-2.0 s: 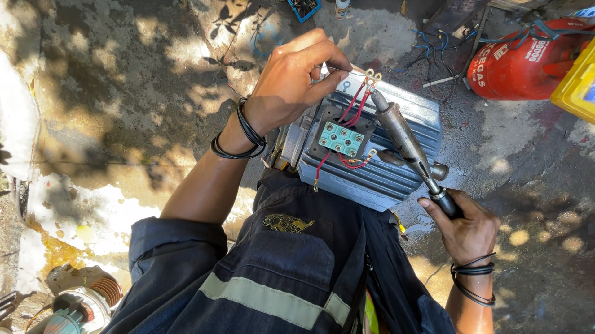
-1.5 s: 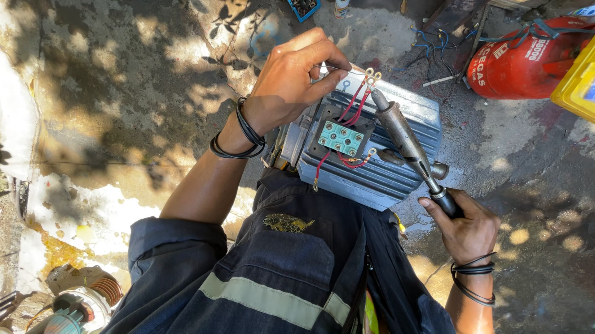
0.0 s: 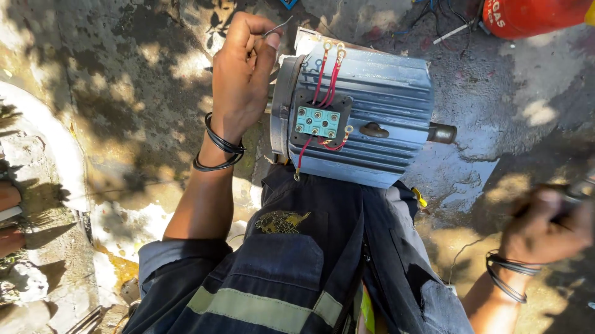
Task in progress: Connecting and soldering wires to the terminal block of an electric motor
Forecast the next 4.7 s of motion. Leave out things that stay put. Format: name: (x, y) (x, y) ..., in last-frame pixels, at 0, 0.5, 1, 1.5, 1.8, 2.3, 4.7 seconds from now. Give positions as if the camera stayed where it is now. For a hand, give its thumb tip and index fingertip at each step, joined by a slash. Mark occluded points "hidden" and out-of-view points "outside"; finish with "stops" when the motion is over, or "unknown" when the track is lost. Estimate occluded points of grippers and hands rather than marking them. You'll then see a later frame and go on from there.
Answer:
large soldering iron with black handle: (578, 190) (541, 200) (541, 133) (489, 119) (482, 112) (497, 96) (432, 113)
thin silver solder wire: (275, 28) (281, 30) (286, 33) (317, 34) (335, 35) (363, 37) hidden
red lead wire with ring terminal: (321, 74) (321, 74) (321, 74) (321, 74) (342, 81) (340, 78) (311, 82)
left hand: (278, 40)/(277, 34) (277, 28)/(287, 32) (297, 36)/(300, 22) (341, 44)/(342, 41) (351, 36)/(350, 50) (352, 40)/(361, 55) unknown
right hand: (539, 185)/(529, 190) (524, 208)/(507, 217) (516, 160)/(513, 176) (476, 177)/(498, 175) (472, 177)/(496, 178) (481, 172)/(494, 184) (463, 166)/(482, 152)

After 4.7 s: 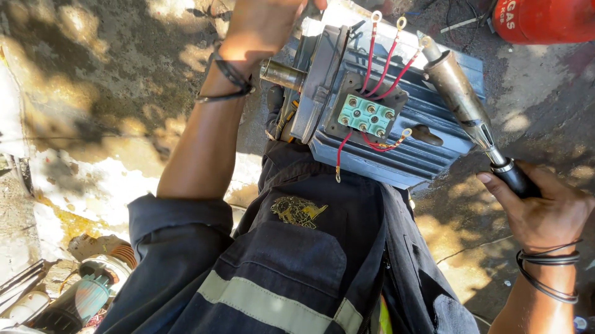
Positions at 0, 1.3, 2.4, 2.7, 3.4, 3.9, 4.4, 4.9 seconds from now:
large soldering iron with black handle: (470, 111) (444, 108) (464, 98) (489, 91) (497, 94) (488, 102) (457, 94) (443, 98)
thin silver solder wire: hidden (318, 16) outside outside (320, 32) (313, 22) (305, 9) outside
red lead wire with ring terminal: (388, 60) (388, 60) (388, 60) (388, 60) (369, 53) (363, 56) stops
right hand: (490, 173)/(513, 162) (466, 166)/(492, 152) (472, 166)/(494, 154) (481, 168)/(502, 160) (483, 170)/(504, 163) (491, 169)/(519, 160) (480, 160)/(509, 143) (469, 159)/(492, 143)

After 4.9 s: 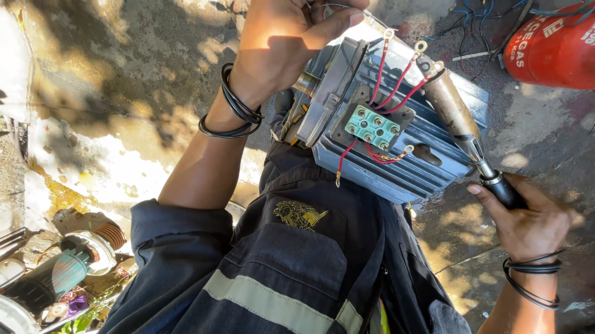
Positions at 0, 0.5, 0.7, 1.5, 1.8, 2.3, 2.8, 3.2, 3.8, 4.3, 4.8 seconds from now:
large soldering iron with black handle: (460, 125) (457, 125) (457, 126) (450, 125) (451, 126) (449, 127) stops
thin silver solder wire: (353, 9) (366, 16) (371, 24) (372, 28) (375, 30) (393, 37) (396, 42) (418, 47) hidden hidden hidden
left hand: (358, 17)/(362, 5) (370, 23)/(374, 16) (376, 32)/(381, 27) (374, 32)/(378, 30) (382, 37)/(384, 30) (393, 39)/(395, 38) (410, 43)/(406, 42) (419, 46)/(414, 43) (421, 49)/(426, 37) (427, 34)/(422, 35) (424, 31)/(421, 12)
right hand: (478, 187)/(503, 174) (472, 188)/(496, 175) (472, 186)/(498, 174) (467, 183)/(493, 169) (466, 182)/(492, 169) (464, 181)/(491, 169) (461, 181)/(488, 169) stops

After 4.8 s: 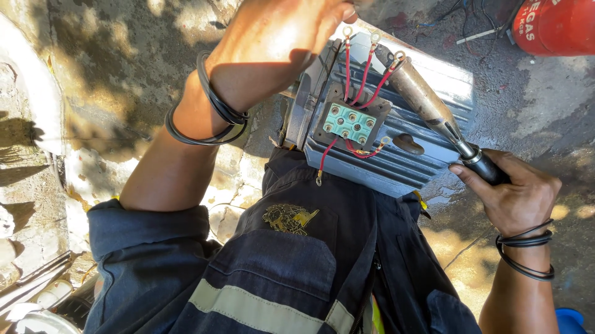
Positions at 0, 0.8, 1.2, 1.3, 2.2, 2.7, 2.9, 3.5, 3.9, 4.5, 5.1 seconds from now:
left hand: (349, 22)/(355, 4) (355, 26)/(352, 28) (360, 28)/(353, 27) (359, 28)/(351, 30) (357, 29)/(347, 30) stops

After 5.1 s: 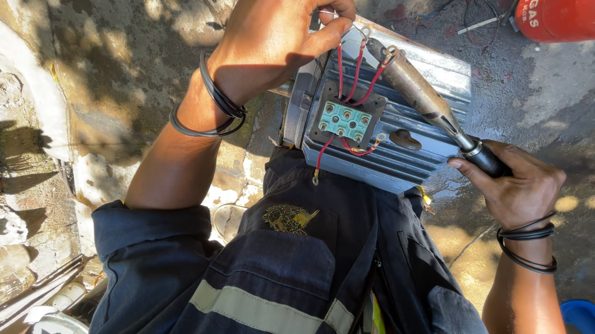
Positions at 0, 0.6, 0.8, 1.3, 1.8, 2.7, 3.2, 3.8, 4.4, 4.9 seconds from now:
left hand: (343, 27)/(336, 24) (340, 26)/(335, 25) (342, 26)/(337, 21) (342, 27)/(338, 19) (341, 34)/(344, 25) (345, 24)/(350, 14) (346, 32)/(349, 19) (347, 33)/(349, 20) (350, 35)/(351, 22) (347, 37)/(347, 27)

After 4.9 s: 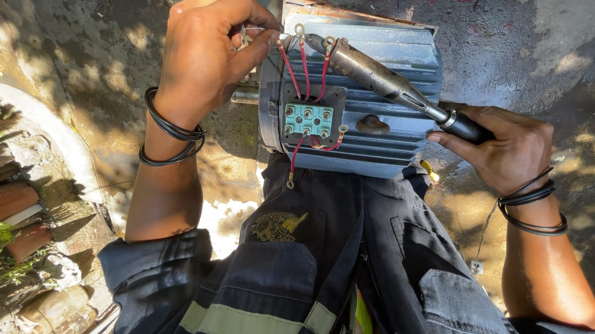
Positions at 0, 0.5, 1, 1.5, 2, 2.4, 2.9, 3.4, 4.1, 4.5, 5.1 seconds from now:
large soldering iron with black handle: (396, 87) (395, 86) (393, 88) (393, 88) (391, 88) (392, 87) (393, 87) (395, 87) (396, 85) (396, 86) (459, 58)
thin silver solder wire: (266, 29) (266, 29) (265, 30) (265, 31) (263, 31) (263, 29) (264, 25) (264, 26) (243, 23) (237, 28) (194, 15)
left hand: (274, 40)/(270, 30) (275, 38)/(270, 27) (277, 40)/(270, 29) (277, 38)/(272, 30) (274, 39)/(271, 29) (273, 40)/(270, 28) (273, 35)/(271, 20) (273, 35)/(272, 20) (260, 30)/(258, 25) (251, 31)/(243, 25) (207, 30)/(202, 16)
right hand: (436, 131)/(455, 107) (435, 131)/(454, 107) (434, 134)/(453, 108) (435, 133)/(452, 108) (433, 133)/(450, 105) (434, 133)/(451, 108) (433, 133)/(451, 110) (434, 132)/(451, 110) (434, 132)/(453, 109) (434, 132)/(452, 110) (461, 124)/(488, 112)

